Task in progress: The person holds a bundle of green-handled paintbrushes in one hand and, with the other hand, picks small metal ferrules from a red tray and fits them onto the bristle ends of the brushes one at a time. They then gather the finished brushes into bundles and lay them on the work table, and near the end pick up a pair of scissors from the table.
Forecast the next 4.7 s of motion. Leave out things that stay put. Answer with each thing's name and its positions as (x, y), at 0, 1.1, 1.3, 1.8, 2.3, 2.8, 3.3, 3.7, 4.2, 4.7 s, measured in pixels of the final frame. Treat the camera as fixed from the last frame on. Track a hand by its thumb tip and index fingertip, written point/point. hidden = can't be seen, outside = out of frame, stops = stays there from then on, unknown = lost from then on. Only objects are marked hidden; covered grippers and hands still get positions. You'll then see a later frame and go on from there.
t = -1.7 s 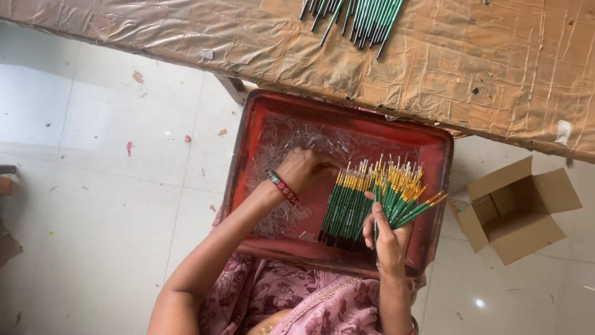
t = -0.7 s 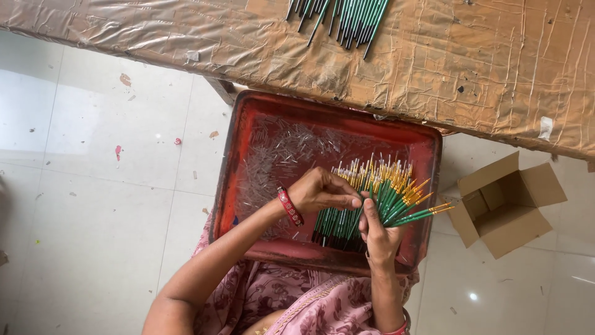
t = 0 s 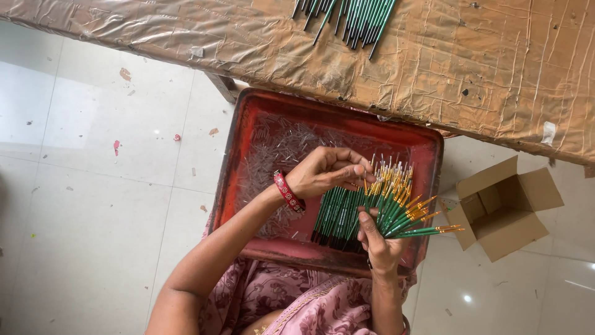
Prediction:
bundle of green-handled paintbrushes: (396, 219) (398, 217) (393, 214) (410, 211) (382, 206) (389, 207) (401, 225) (388, 224) (399, 214) (395, 222)
left hand: (358, 167)/(369, 169) (362, 169)/(370, 172) (362, 173)/(364, 169) (291, 169)/(291, 166) (283, 194)/(281, 199) (327, 162)/(330, 158) (357, 161)/(368, 162) (358, 171)/(363, 170) (356, 167)/(364, 166) (361, 171)/(366, 171)
right hand: (365, 216)/(369, 211) (369, 215)/(371, 212) (365, 209)/(361, 206) (397, 207)/(389, 203) (358, 209)/(349, 208) (368, 204)/(358, 199) (363, 222)/(368, 220) (363, 218)/(360, 216) (371, 211)/(372, 206) (365, 214)/(363, 210)

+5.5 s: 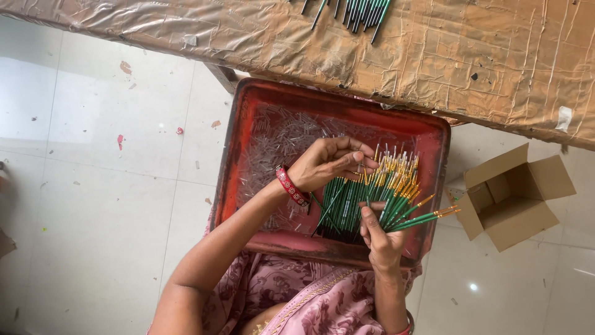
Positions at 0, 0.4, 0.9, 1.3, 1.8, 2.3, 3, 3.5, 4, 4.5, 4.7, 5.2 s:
bundle of green-handled paintbrushes: (397, 211) (397, 212) (399, 198) (393, 209) (392, 210) (389, 205) (401, 212) (398, 198) (413, 204) (392, 201) (394, 200) (395, 208)
left hand: (358, 153)/(371, 153) (362, 163)/(369, 162) (355, 172)/(359, 164) (363, 156)/(375, 153) (367, 156)/(375, 156) (349, 154)/(350, 139) (360, 147)/(373, 148) (349, 144)/(349, 134) (285, 162)/(277, 156) (291, 149)/(292, 151) (309, 150)/(313, 148) (356, 155)/(371, 153)
right hand: (366, 209)/(363, 207) (367, 206)/(365, 204) (379, 197)/(374, 188) (368, 206)/(363, 204) (365, 206)/(365, 209) (370, 198)/(365, 191) (367, 210)/(372, 207) (378, 198)/(377, 195) (395, 197)/(398, 186) (371, 201)/(370, 188) (374, 200)/(366, 187) (371, 205)/(362, 206)

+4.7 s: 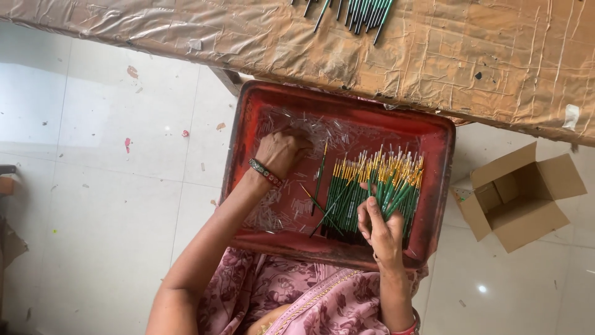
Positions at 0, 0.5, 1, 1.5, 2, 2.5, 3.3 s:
left hand: (306, 150)/(311, 148) (352, 153)/(367, 151) (355, 164)/(360, 151) (355, 163)/(359, 160) (359, 152)/(370, 152) (345, 160)/(353, 141) (366, 168)/(369, 169)
right hand: (372, 198)/(364, 185) (369, 203)/(360, 204) (366, 198)/(356, 201) (376, 197)/(366, 190) (368, 209)/(365, 207) (373, 192)/(374, 183) (370, 207)/(365, 205)

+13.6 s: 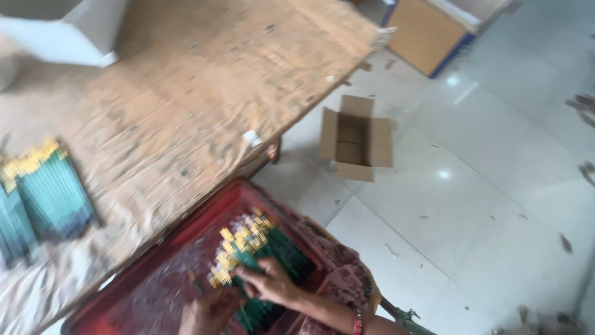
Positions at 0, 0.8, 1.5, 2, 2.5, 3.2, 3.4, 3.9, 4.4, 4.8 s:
bundle of green-handled paintbrushes: (246, 261) (243, 251) (234, 242) (242, 249) (233, 254) (245, 253) (243, 252) (233, 241) (239, 255) (235, 254)
left hand: (237, 299)/(233, 288) (176, 255)/(190, 242) (199, 253)/(187, 241) (176, 253)/(190, 239) (198, 248)/(198, 240) (170, 248)/(184, 235) (173, 249)/(185, 238) (199, 250)/(192, 242) (167, 249)/(182, 237) (190, 245)/(195, 246)
right hand: (240, 273)/(237, 284) (231, 270)/(230, 273) (225, 253)/(219, 248) (228, 269)/(229, 269) (221, 267)/(222, 264) (232, 270)/(229, 269) (231, 271)/(227, 269) (229, 251)/(222, 244) (229, 269)/(234, 269) (228, 268)/(226, 270)

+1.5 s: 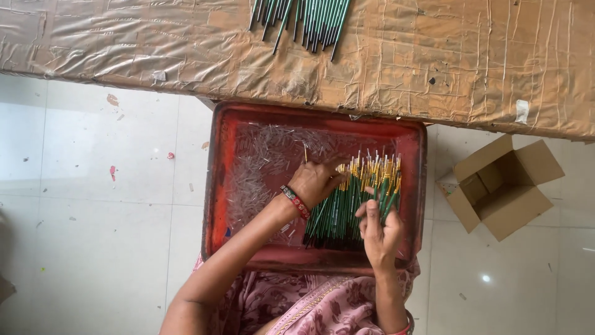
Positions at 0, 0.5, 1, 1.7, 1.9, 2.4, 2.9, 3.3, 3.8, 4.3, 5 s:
bundle of green-handled paintbrushes: (386, 200) (384, 211) (373, 207) (383, 216) (383, 214) (382, 197) (376, 212) (374, 207) (409, 198) (335, 203) (372, 187)
left hand: (344, 176)/(343, 158) (352, 168)/(365, 165) (352, 173)/(353, 166) (350, 159)/(361, 158) (350, 161)/(359, 160) (347, 174)/(346, 162) (346, 156)/(357, 156) (358, 169)/(353, 170) (291, 141)/(294, 140) (293, 150)/(290, 147) (325, 157)/(330, 154)
right hand: (373, 201)/(367, 190) (360, 213)/(358, 212) (358, 207)/(355, 202) (361, 216)/(357, 212) (361, 217)/(356, 211) (373, 201)/(368, 188) (359, 213)/(360, 216) (360, 211)/(353, 210) (399, 194)/(395, 184) (334, 219)/(326, 206) (369, 200)/(358, 196)

